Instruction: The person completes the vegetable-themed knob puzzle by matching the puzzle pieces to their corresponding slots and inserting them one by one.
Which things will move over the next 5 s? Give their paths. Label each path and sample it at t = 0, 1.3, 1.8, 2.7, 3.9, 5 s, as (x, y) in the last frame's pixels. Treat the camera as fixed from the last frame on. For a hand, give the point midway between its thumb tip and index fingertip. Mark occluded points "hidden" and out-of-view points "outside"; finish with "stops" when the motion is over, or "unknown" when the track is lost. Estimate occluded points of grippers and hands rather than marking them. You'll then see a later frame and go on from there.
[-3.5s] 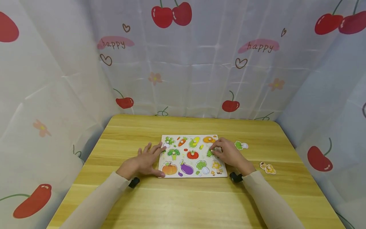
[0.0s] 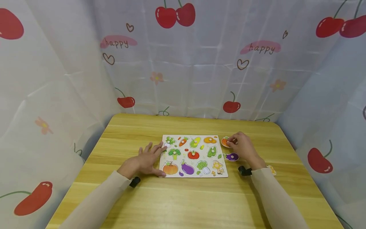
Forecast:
orange pumpkin puzzle piece: (228, 142) (204, 150) (190, 155) (173, 167) (169, 168) (170, 168)
right hand: (229, 143) (206, 151) (192, 156) (174, 167) (169, 169) (174, 168)

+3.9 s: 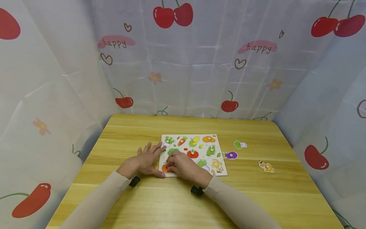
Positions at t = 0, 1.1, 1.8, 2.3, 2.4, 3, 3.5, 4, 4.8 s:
right hand: (168, 169) (173, 167) (192, 159) (213, 153) (216, 152) (229, 154) (231, 156) (231, 155) (233, 153)

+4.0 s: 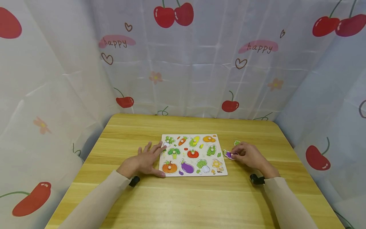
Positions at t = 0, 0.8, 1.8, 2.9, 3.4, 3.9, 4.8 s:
purple eggplant puzzle piece: (230, 155) (231, 152) (216, 156) (195, 163) (187, 166) stops
right hand: (232, 155) (234, 153) (218, 157) (197, 164) (189, 167) (186, 168) (186, 168)

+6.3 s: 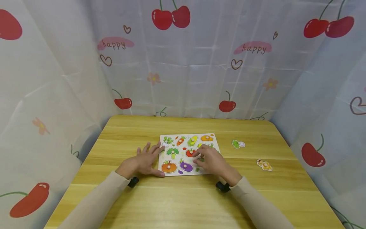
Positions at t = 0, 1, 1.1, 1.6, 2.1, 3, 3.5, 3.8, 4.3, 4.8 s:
green and white cabbage puzzle piece: (238, 144) (238, 144) (238, 144) (238, 144) (237, 144) (235, 144) (231, 144) (226, 144) (216, 147) (208, 154)
right hand: (195, 160) (228, 145) (230, 144) (239, 145) (239, 144) (238, 146) (234, 145) (229, 145) (220, 149) (212, 155)

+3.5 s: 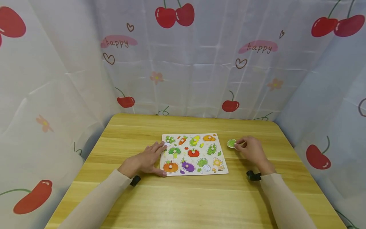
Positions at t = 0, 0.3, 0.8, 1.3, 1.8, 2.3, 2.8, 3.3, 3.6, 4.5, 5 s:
green and white cabbage puzzle piece: (234, 144) (229, 144) (219, 148) (211, 154) (206, 160) (203, 163) stops
right hand: (237, 146) (232, 146) (223, 150) (215, 155) (210, 161) (207, 164) (207, 166) (206, 166) (206, 166) (210, 164) (226, 163)

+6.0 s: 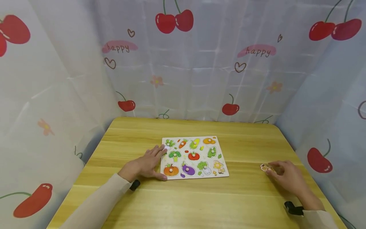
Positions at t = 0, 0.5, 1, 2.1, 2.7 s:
yellow mushroom puzzle piece: (268, 169) (267, 169) (261, 168) (235, 164) hidden
right hand: (268, 168) (268, 168) (265, 168) (236, 164) unknown

